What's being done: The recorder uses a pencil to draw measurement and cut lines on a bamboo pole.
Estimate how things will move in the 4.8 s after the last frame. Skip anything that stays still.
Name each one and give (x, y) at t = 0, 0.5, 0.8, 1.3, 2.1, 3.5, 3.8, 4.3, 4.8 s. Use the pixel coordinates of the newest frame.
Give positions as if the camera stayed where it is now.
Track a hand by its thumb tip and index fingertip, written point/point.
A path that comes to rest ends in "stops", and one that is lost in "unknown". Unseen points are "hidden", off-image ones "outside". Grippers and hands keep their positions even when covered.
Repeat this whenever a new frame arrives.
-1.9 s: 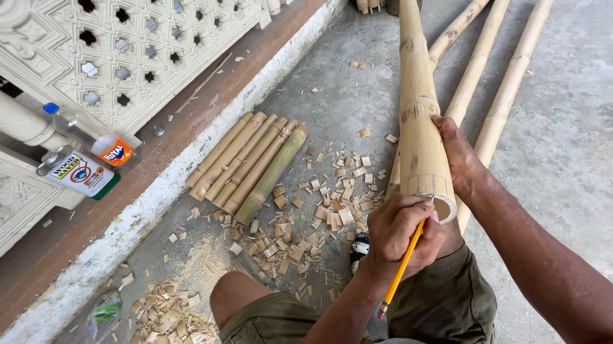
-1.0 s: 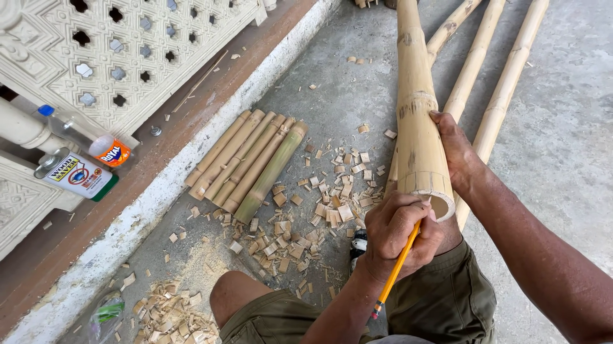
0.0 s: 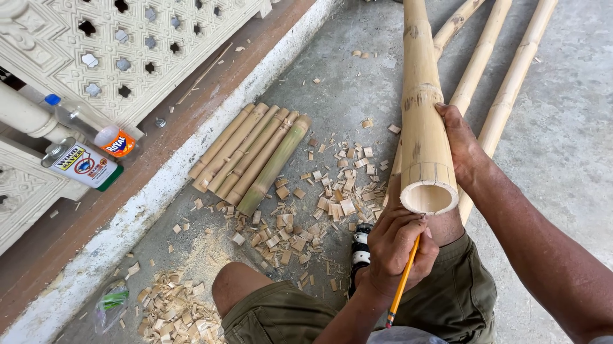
yellow pencil: (406, 272) (405, 273) (407, 274) (405, 273) (405, 273) (416, 214) (416, 245) (383, 225) (379, 230)
thick long bamboo pole: (422, 96) (421, 96) (421, 97) (422, 98) (422, 98) (422, 94) (436, 102) (420, 90) (418, 93)
left hand: (421, 228)/(421, 222) (422, 231)/(421, 225) (420, 233)/(419, 230) (423, 229)/(422, 224) (421, 228)/(421, 223) (424, 186)/(410, 157) (430, 207)/(423, 182) (413, 197)/(401, 186) (414, 199)/(408, 185)
right hand: (436, 107)/(416, 116) (437, 108)/(418, 117) (437, 107)/(417, 116) (437, 108)/(416, 117) (437, 107)/(416, 116) (432, 103)/(408, 114) (437, 113)/(423, 125) (422, 94)/(404, 108) (416, 99)/(404, 112)

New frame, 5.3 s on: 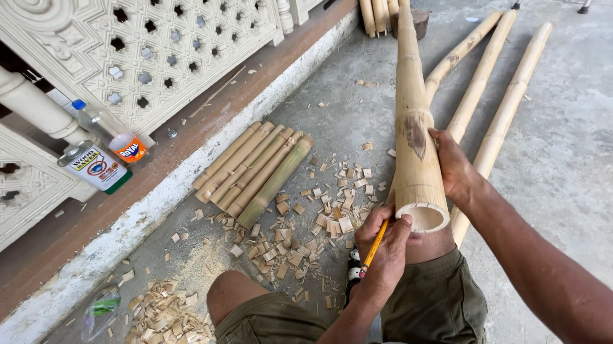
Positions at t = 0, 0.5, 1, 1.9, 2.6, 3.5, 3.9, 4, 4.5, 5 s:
yellow pencil: (375, 244) (377, 242) (376, 246) (373, 188) (377, 182) (378, 187) (379, 184) (378, 190) (395, 172) (403, 171)
left hand: (406, 216)/(405, 211) (406, 215)/(405, 209) (398, 218)/(396, 209) (419, 184)/(417, 183) (418, 186)/(417, 188) (419, 192)/(417, 197) (420, 191)/(418, 196) (419, 196)/(417, 202) (435, 189)/(433, 189) (440, 190)/(436, 190)

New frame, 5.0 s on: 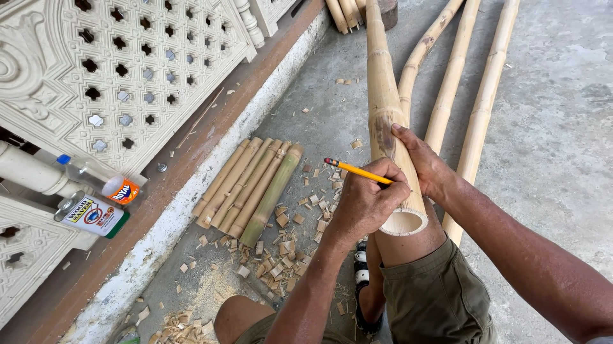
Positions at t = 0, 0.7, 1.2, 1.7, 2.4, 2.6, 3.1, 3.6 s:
yellow pencil: (366, 174) (371, 177) (331, 202) (332, 200) (332, 201) (334, 210) (325, 212) (334, 200)
left hand: (404, 188)/(401, 188) (407, 194)/(401, 196) (369, 194)/(369, 193) (370, 193)/(371, 193) (370, 194)/(372, 196) (371, 198)/(373, 202) (366, 203)/(365, 203) (372, 193)/(373, 195)

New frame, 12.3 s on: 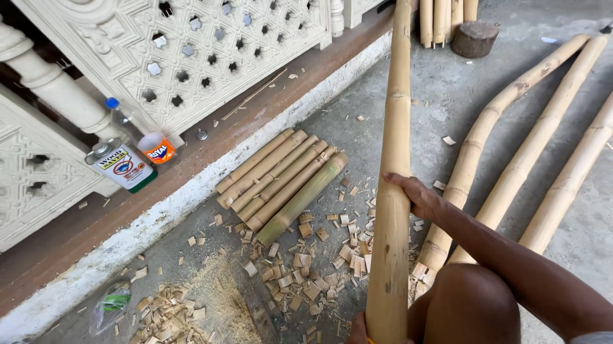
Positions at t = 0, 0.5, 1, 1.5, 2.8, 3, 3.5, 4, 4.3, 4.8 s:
yellow pencil: (370, 340) outside outside outside outside outside outside outside (418, 329) (421, 327)
thick long bamboo pole: (396, 153) (440, 182) (456, 200) (465, 225) (455, 221) (456, 219) (460, 215) stops
left hand: (407, 340)/(375, 304) outside/(446, 339) outside outside outside outside outside outside outside outside
right hand: (385, 174)/(385, 184) (429, 174)/(414, 183) (441, 181)/(423, 189) (464, 226)/(433, 230) (464, 220)/(433, 223) (464, 224)/(435, 229) (468, 225)/(439, 228) stops

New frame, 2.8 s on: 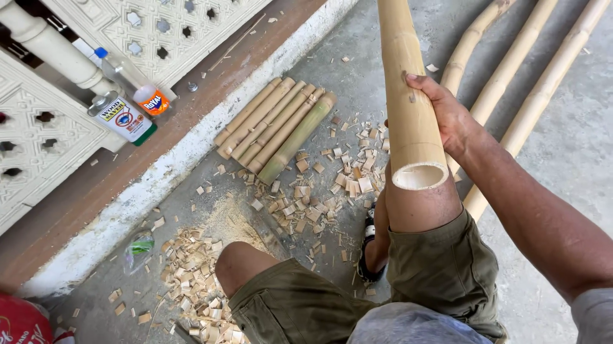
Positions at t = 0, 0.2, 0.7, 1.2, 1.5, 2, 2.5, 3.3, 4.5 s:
yellow pencil: (260, 273) (217, 293) (311, 274) (358, 168) (371, 144) (374, 142) (371, 140) (373, 139) (395, 137)
left hand: (213, 300)/(225, 269) (203, 323)/(250, 252) (335, 229)/(350, 209) (406, 156)/(405, 156) (416, 144)/(414, 147) (415, 142)/(413, 147) (413, 146)/(412, 151) (420, 144)/(418, 149) (437, 153)/(431, 159)

